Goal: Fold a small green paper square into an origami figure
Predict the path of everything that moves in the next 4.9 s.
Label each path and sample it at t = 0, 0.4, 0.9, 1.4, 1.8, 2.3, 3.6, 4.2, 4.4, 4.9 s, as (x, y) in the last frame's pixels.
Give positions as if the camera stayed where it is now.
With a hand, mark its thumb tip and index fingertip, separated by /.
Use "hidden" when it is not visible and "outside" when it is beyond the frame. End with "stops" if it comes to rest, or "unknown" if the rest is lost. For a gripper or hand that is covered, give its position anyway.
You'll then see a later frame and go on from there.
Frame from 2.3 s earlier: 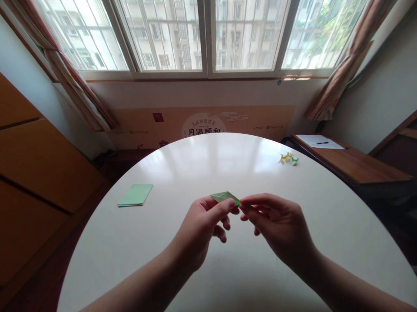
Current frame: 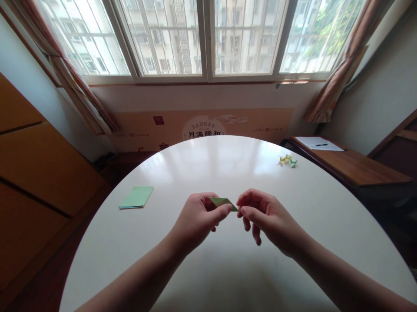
folded green origami paper: (224, 204) (225, 210) (226, 209) (224, 208) (223, 220) (230, 218) (229, 197) (233, 206) (233, 208) (238, 205)
left hand: (233, 208)/(226, 217) (236, 216)/(236, 221) (234, 209)/(229, 216) (235, 213)/(233, 217) (227, 221)/(231, 224) (217, 208)/(220, 212) (230, 205)/(230, 211) (230, 212)/(229, 219) stops
right hand: (239, 212)/(238, 211) (238, 220)/(239, 221) (244, 220)/(244, 219) (237, 216)/(237, 220) (237, 224)/(237, 231) (239, 218)/(242, 225) (232, 215)/(233, 222) (231, 212)/(240, 220) (229, 215)/(237, 222) (235, 205)/(239, 214)

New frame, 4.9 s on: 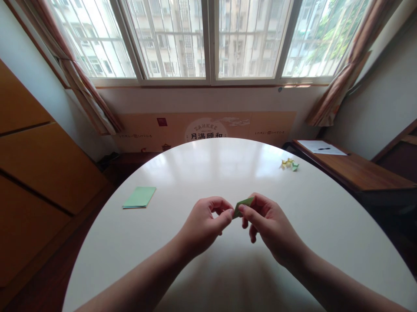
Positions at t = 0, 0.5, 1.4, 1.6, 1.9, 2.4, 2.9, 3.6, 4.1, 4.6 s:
folded green origami paper: (242, 207) (244, 209) (248, 206) (255, 200) (248, 204) (249, 192) (238, 200) (240, 208) (240, 210) (240, 211)
left hand: (235, 213)/(236, 220) (232, 216)/(235, 220) (229, 219)/(232, 223) (227, 215)/(230, 220) (240, 214)/(241, 225) (236, 209)/(238, 215) (234, 210)/(239, 205) (238, 213)/(243, 212) (238, 217)/(248, 219) (240, 220)/(246, 217)
right hand: (239, 207)/(242, 216) (234, 212)/(239, 222) (245, 202)/(246, 206) (253, 193)/(253, 197) (245, 201)/(243, 206) (245, 197)/(243, 205) (235, 210)/(232, 216) (241, 211)/(237, 224) (243, 213)/(237, 225) (243, 208)/(235, 223)

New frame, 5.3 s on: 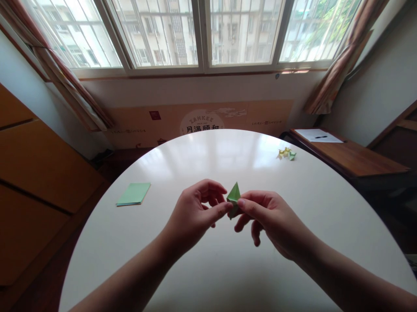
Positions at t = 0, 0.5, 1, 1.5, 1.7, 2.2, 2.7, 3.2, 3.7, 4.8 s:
left hand: (233, 209)/(226, 197) (235, 204)/(235, 203) (231, 200)/(228, 206) (234, 202)/(232, 206) (234, 200)/(232, 209) (231, 205)/(231, 211) (233, 205)/(232, 212) (230, 205)/(229, 215) (227, 205)/(227, 215) (227, 207)/(226, 214)
right hand: (235, 202)/(229, 212) (235, 203)/(227, 205) (237, 196)/(226, 206) (233, 201)/(227, 206) (232, 201)/(225, 204) (230, 202)/(223, 208) (231, 204)/(228, 211) (232, 200)/(229, 209) (229, 206)/(227, 210) (229, 209)/(229, 214)

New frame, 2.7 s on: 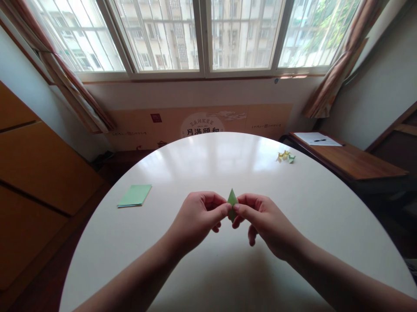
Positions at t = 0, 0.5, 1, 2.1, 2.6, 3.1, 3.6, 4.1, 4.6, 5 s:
left hand: (233, 207)/(232, 214) (230, 207)/(230, 216) (228, 207)/(228, 217) (228, 209)/(227, 216) (228, 208)/(225, 217) (228, 211)/(230, 216) (224, 213)/(221, 218) (228, 212)/(229, 219) (232, 214)/(231, 220) (232, 210)/(227, 217)
right hand: (232, 206)/(229, 213) (232, 202)/(230, 211) (230, 208)/(228, 212) (230, 211)/(229, 216) (233, 211)/(234, 215) (239, 212)/(244, 216) (233, 213)/(236, 218) (239, 214)/(242, 218) (238, 214)/(241, 218) (232, 212)/(235, 216)

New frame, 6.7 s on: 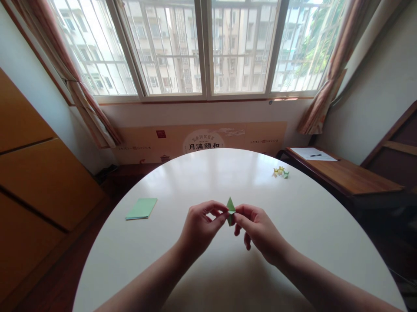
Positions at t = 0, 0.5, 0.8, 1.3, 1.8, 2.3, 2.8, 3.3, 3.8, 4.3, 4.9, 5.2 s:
right hand: (231, 215)/(228, 220) (231, 214)/(228, 225) (232, 212)/(229, 222) (234, 209)/(231, 221) (229, 219)/(231, 208) (231, 215)/(228, 210) (235, 215)/(235, 214) (228, 220)/(231, 216) (231, 218)/(233, 214) (235, 213)/(236, 210) (236, 216)/(233, 214) (236, 213)/(233, 211)

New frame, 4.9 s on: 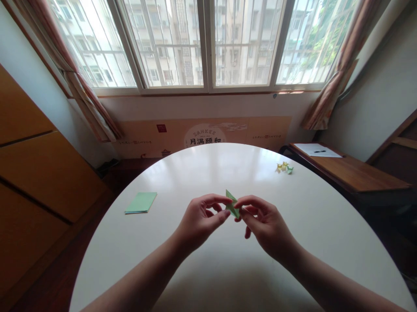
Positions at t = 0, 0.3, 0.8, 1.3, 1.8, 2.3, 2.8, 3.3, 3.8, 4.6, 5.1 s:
left hand: (233, 213)/(234, 206) (233, 213)/(234, 205) (235, 213)/(234, 206) (236, 212)/(234, 207) (228, 215)/(233, 205) (226, 212)/(232, 206) (233, 207)/(229, 207) (233, 208)/(230, 208) (233, 206)/(232, 206) (231, 207)/(227, 207) (222, 198)/(230, 209)
right hand: (237, 213)/(234, 210) (238, 209)/(234, 207) (238, 208)/(236, 209) (237, 210)/(236, 210) (234, 212)/(234, 212) (232, 215)/(234, 208) (238, 209)/(233, 207) (234, 212)/(236, 207) (231, 211)/(225, 204) (230, 213)/(226, 209) (232, 210)/(228, 207)

